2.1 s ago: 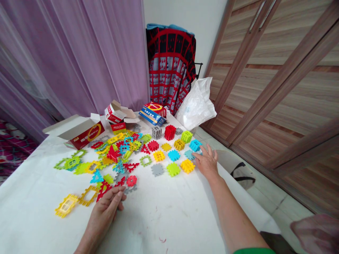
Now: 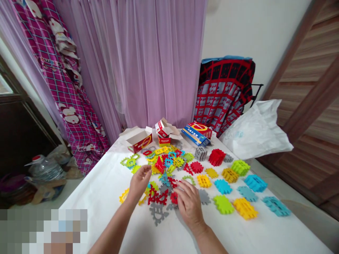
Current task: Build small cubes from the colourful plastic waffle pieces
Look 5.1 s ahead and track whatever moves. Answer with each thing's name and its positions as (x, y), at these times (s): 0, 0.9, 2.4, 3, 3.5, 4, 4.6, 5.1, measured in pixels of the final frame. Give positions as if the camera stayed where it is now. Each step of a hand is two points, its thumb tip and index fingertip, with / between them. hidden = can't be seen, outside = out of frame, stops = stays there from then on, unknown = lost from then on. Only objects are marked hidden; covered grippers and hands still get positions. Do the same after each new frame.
pile of loose colourful waffle pieces: (159, 171) (159, 171) (156, 175) (156, 181) (155, 182) (155, 181) (155, 184) (155, 180)
left hand: (151, 170)/(151, 168) (137, 158)/(138, 158) (150, 156)/(151, 159) (140, 164)/(139, 162) (130, 179)/(127, 173) (138, 195)/(130, 185) (159, 220)/(152, 193) (153, 203)/(150, 188)
right hand: (182, 195)/(173, 190) (182, 161)/(175, 157) (165, 154)/(163, 155) (178, 152)/(176, 152) (196, 160)/(191, 157) unknown

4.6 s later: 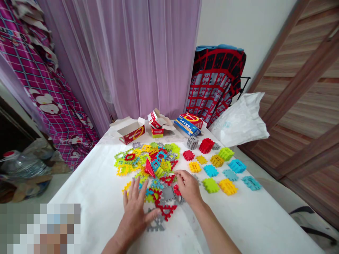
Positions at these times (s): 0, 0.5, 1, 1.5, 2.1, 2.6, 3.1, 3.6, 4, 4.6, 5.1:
blue window waffle piece: (156, 163) (156, 163) (156, 163) (155, 158) (160, 201) (158, 194) (161, 190) (165, 194) (161, 189) (160, 188) (163, 186)
left hand: (154, 204)/(146, 181) (148, 190)/(145, 177) (139, 179)/(140, 173) (139, 180)/(141, 174) (158, 189)/(158, 188) (153, 187)/(150, 186) (155, 188)/(152, 190) (158, 191)/(154, 191) (158, 190)/(154, 193) (158, 190)/(154, 191) (157, 190)/(155, 189)
right hand: (179, 174)/(173, 173) (180, 182)/(173, 179) (165, 162)/(161, 156) (164, 157)/(161, 157) (170, 192)/(162, 192) (162, 197)/(163, 182) (168, 192)/(163, 186) (171, 191)/(165, 185) (164, 196)/(165, 184) (164, 195)/(166, 186) (167, 193)/(168, 188)

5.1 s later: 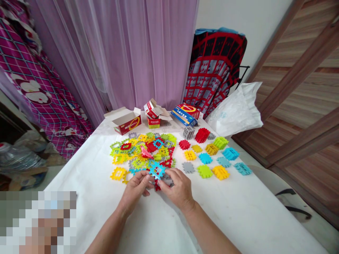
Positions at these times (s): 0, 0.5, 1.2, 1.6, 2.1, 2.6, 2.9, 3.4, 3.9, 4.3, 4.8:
blue window waffle piece: (157, 170) (158, 171) (243, 165) (240, 164) (239, 165) (242, 168) stops
blue square frame waffle piece: (158, 143) (158, 143) (158, 143) (158, 143) (158, 143) (158, 143) (158, 143) (158, 143) (156, 145) (163, 149) (153, 173)
left hand: (152, 175)/(151, 175) (152, 175)/(151, 176) (149, 173)/(149, 175) (150, 173)/(148, 175) (150, 173)/(147, 174) (150, 173)/(148, 175) (150, 172)/(148, 174) (139, 166)/(138, 169) (137, 166)/(138, 170) (142, 168)/(142, 170) (150, 173)/(149, 174)
right hand: (162, 179)/(163, 174) (163, 178)/(165, 174) (240, 154)/(243, 155) (236, 155)/(240, 155) (236, 155)/(239, 155) (245, 156)/(240, 151) (240, 156)/(234, 152) (180, 151)/(175, 149) (157, 148)/(157, 144) (166, 146)/(163, 152) (158, 173)/(156, 178)

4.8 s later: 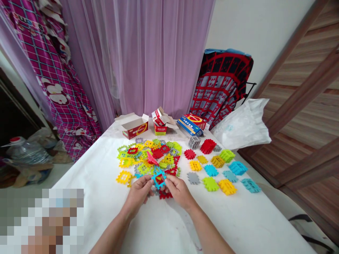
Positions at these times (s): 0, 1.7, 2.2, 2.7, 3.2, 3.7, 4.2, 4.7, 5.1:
blue square frame waffle piece: (159, 179) hidden (249, 182) (248, 183) (247, 182) (247, 183) (249, 183) stops
left hand: (156, 179)/(155, 180) (149, 176)/(148, 178) (149, 177)/(146, 179) (150, 178)/(147, 179) (153, 177)/(149, 179) (152, 177)/(148, 179) (149, 174)/(145, 175) (131, 167)/(131, 168) (124, 167)/(125, 165)

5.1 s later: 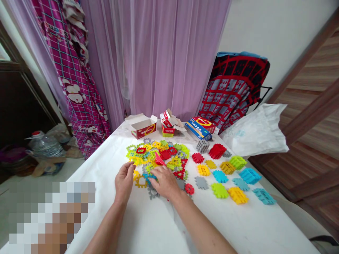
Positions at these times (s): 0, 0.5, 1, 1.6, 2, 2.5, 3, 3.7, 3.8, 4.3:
lime green window waffle piece: (150, 168) (150, 169) (152, 166) (162, 179) (166, 177) (165, 182) (165, 179) (169, 177) (176, 176) (188, 173)
left hand: (134, 165)/(134, 163) (135, 165)/(135, 164) (142, 165)/(141, 164) (161, 178)/(157, 182) (167, 182)/(162, 185) (166, 181)/(161, 182) (164, 179)/(160, 185) (164, 177)/(162, 181) stops
right hand: (152, 178)/(151, 174) (150, 174)/(155, 171) (153, 174)/(154, 163) (175, 181)/(164, 171) (172, 183)/(171, 178) (174, 184)/(170, 178) (171, 190)/(173, 177) (176, 187)/(177, 181) (180, 186)/(182, 181) (193, 182)/(195, 179)

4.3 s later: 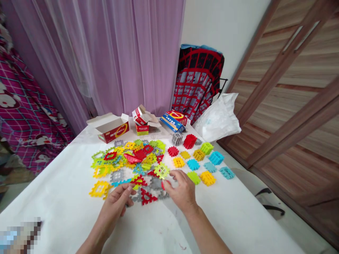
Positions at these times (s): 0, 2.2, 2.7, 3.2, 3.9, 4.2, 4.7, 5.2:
lime green window waffle piece: (162, 171) (208, 145) stops
right hand: (167, 179)/(169, 176) (214, 148)/(214, 146) (216, 149)/(211, 150) (216, 149)/(211, 150) (176, 166)/(171, 166) (169, 171)/(164, 172) (165, 173)/(159, 174) (164, 172)/(158, 174)

